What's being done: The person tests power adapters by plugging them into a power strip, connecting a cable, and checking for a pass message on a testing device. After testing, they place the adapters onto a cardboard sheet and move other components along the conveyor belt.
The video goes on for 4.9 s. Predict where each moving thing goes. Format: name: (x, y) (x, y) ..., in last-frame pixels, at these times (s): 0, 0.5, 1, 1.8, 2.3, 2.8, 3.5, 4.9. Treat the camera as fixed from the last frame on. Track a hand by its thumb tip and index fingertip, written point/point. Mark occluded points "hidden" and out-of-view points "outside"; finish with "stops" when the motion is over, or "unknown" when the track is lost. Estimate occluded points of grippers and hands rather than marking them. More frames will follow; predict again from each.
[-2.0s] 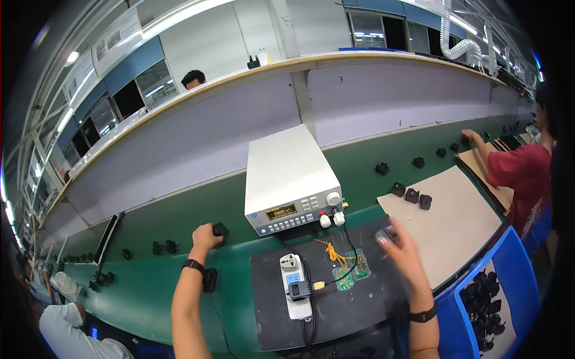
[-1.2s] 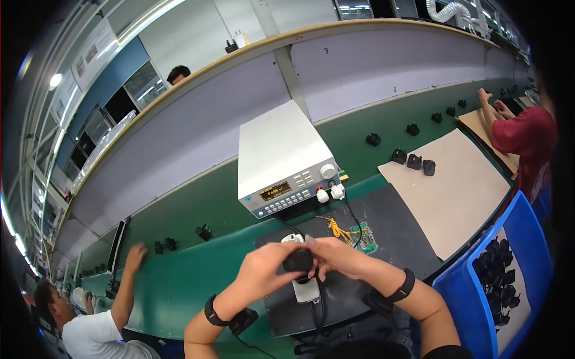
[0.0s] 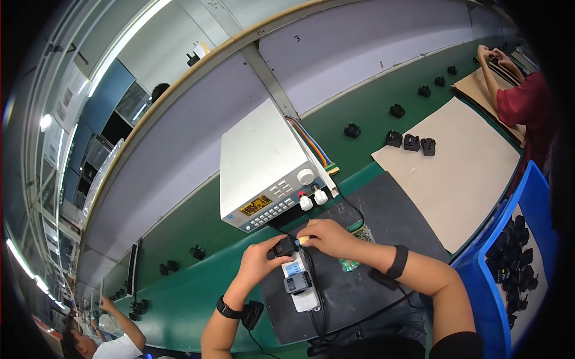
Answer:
black power adapter: (297, 283) (297, 283) (297, 283) (297, 283) (299, 284) (298, 281) (285, 283) (184, 244)
black power adapter: (352, 131) (352, 131) (352, 131) (336, 245) (332, 286) (335, 282) (333, 279) (281, 284)
left hand: (292, 261)/(285, 237) (294, 260)/(287, 238) (295, 259)/(287, 233) (299, 273)/(284, 244) (309, 295)/(300, 275) (307, 293)/(297, 270) (295, 289)/(282, 274) (289, 294)/(282, 270)
right hand: (305, 244)/(300, 236) (306, 250)/(298, 238) (356, 142)/(344, 120) (346, 256)/(351, 237) (335, 298)/(339, 273) (336, 296)/(339, 272) (336, 300)/(336, 274) (298, 266)/(300, 263)

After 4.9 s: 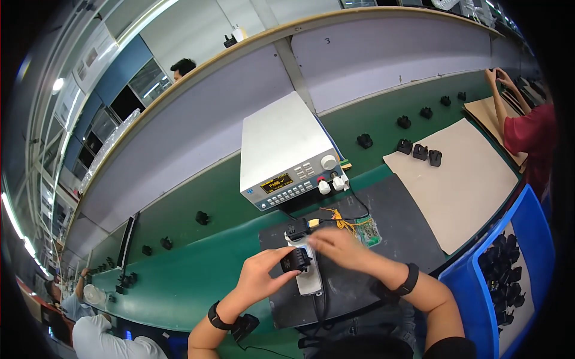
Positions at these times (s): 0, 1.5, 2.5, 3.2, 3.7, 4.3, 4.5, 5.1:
black power adapter: (296, 228) (296, 228) (283, 239) (186, 221) stops
black power adapter: (364, 141) (364, 141) (345, 150) (349, 200) (285, 225) (299, 227) stops
black test cable with yellow USB plug: (314, 223) (326, 255) (324, 255) (324, 255) (324, 259) (321, 224) (316, 226) (314, 224)
left hand: (297, 274)/(294, 249) (306, 275)/(307, 243) (290, 257)/(287, 234) (237, 216)/(228, 208) (293, 238)/(291, 215) (299, 242)/(300, 221) (298, 243)/(298, 222) (308, 280)/(306, 252)
right hand: (309, 248)/(310, 246) (340, 254)/(337, 244) (352, 161)/(344, 146) (360, 219)/(357, 203) (331, 258)/(324, 241) (327, 229)/(324, 222) (320, 230)/(318, 225) (381, 167)/(379, 150)

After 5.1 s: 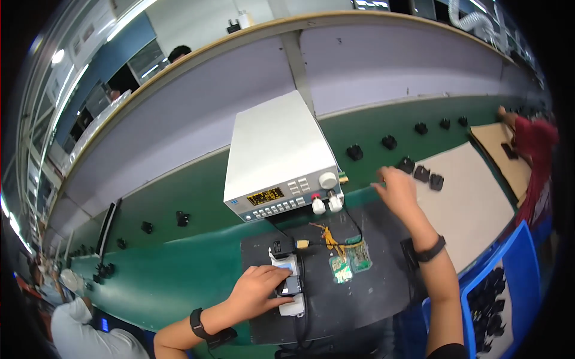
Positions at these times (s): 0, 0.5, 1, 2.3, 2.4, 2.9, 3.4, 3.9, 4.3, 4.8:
black power adapter: (289, 285) (294, 288) (290, 288) (194, 221) stops
black power adapter: (354, 153) (347, 156) hidden (286, 279) (287, 279) (290, 283) stops
black power adapter: (389, 142) (389, 142) (389, 142) (389, 142) (389, 142) (389, 142) (389, 142) (389, 142) (339, 160) (372, 186)
black test cable with yellow USB plug: (303, 244) (303, 244) (303, 244) (306, 244) (304, 243) (309, 241) (316, 283) (311, 282) stops
left hand: (290, 300)/(290, 273) (295, 304)/(289, 282) (293, 303)/(290, 278) (286, 288)/(284, 266) (285, 289)/(282, 267) (284, 294)/(281, 271) (286, 295)/(285, 274) (284, 296)/(282, 275) (270, 265)/(267, 246) (287, 265)/(285, 237)
right hand: (379, 189)/(379, 170) (351, 166)/(343, 152) (348, 166)/(340, 154) (312, 254)/(309, 239) (309, 247)/(306, 238) (315, 242)/(314, 236) (319, 288)/(316, 278) (328, 267)/(324, 258) (347, 172)/(339, 146) (366, 201)/(368, 179)

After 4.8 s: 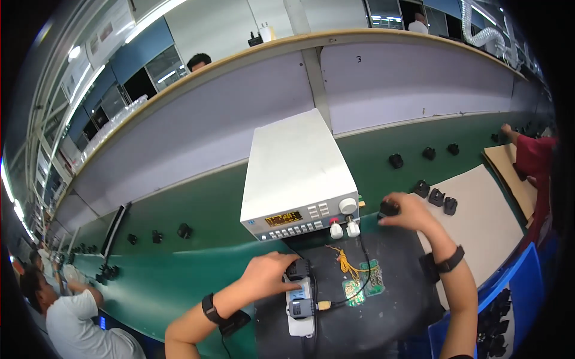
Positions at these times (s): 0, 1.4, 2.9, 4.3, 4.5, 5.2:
black power adapter: (297, 268) (161, 250) stops
black power adapter: (301, 308) (301, 308) (301, 308) (263, 288) (219, 224) (192, 245)
black power adapter: (389, 208) (288, 275) (299, 272) stops
black power adapter: (395, 161) (395, 161) (395, 161) (403, 177) (411, 227) (280, 311)
left hand: (299, 286)/(299, 258) (295, 283)/(296, 260) (293, 304)/(293, 275) (272, 301)/(267, 278) (224, 233)/(214, 227) (289, 307)/(294, 280)
right hand: (382, 224)/(386, 201) (328, 302)/(329, 279) (343, 296)/(341, 278) (399, 190)/(408, 175) (406, 240)/(402, 219) (312, 307)/(305, 296)

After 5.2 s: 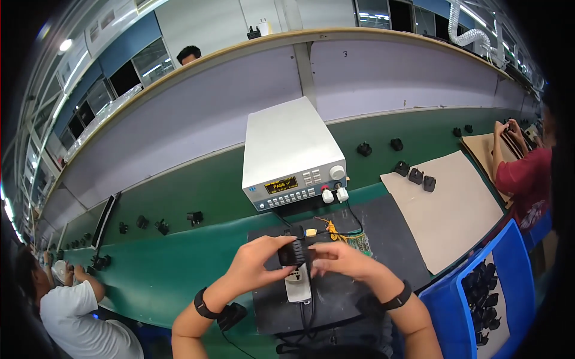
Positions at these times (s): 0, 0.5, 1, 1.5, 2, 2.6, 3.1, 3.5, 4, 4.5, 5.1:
black power adapter: (295, 233) (295, 233) (295, 233) (295, 233) (295, 233) (295, 237) (281, 237) (231, 227) (182, 215) stops
black power adapter: (291, 254) (303, 269) stops
black power adapter: (364, 149) (364, 149) (364, 149) (364, 149) (364, 149) (351, 159) (385, 202) (331, 239) (287, 234) (290, 231) (292, 236)
black test cable with yellow USB plug: (311, 232) (326, 226) (321, 269) (315, 270) (321, 268) (321, 268) (321, 268) (321, 268) (320, 266) (338, 249) (316, 236)
left hand: (290, 268)/(294, 239) (296, 283)/(294, 262) (293, 284)/(292, 262) (293, 285)/(294, 263) (297, 283)/(295, 258) (295, 255)/(292, 234) (280, 254)/(279, 228) (213, 213)/(200, 202) (289, 250)/(291, 221) (290, 246)/(290, 226) (290, 252)/(293, 228)
right hand: (311, 267)/(303, 258) (327, 235)/(327, 227) (324, 274)/(322, 265) (319, 277)/(314, 268) (365, 172)/(363, 155) (348, 173)/(350, 155) (380, 220)/(384, 200) (347, 233)/(323, 231) (323, 259)/(322, 237) (342, 256)/(341, 247) (320, 243)/(319, 236)

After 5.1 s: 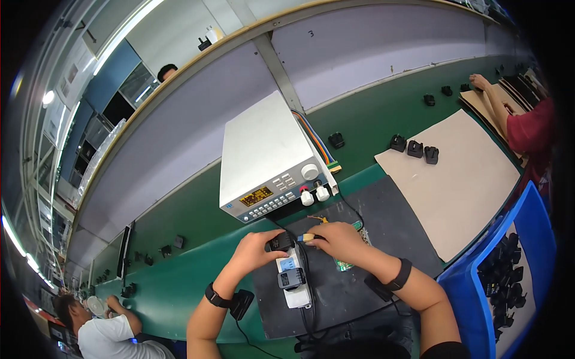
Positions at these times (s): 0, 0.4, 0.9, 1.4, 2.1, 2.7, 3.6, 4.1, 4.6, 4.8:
black power adapter: (291, 278) (291, 278) (293, 279) (293, 279) (210, 228) (185, 244) stops
black power adapter: (336, 140) (336, 140) (336, 140) (328, 142) (346, 171) (238, 289) (289, 278) stops
black test cable with yellow USB plug: (307, 237) (297, 237) (298, 239) (298, 239) (298, 239) (298, 239) (306, 233) (311, 273) stops
left hand: (284, 257)/(283, 233) (285, 257)/(285, 234) (299, 294)/(289, 271) (301, 292)/(293, 270) (220, 237)/(208, 230) (277, 290)/(265, 257) (294, 290)/(293, 266) (295, 291)/(291, 267) (283, 269)/(275, 244) (290, 256)/(283, 231)
right hand: (311, 244)/(311, 236) (303, 242)/(299, 234) (344, 155)/(333, 134) (338, 157)/(340, 139) (361, 184)/(355, 166) (277, 270)/(264, 270) (310, 237)/(310, 229) (316, 277)/(314, 268) (339, 274)/(343, 268) (340, 299)/(347, 285)

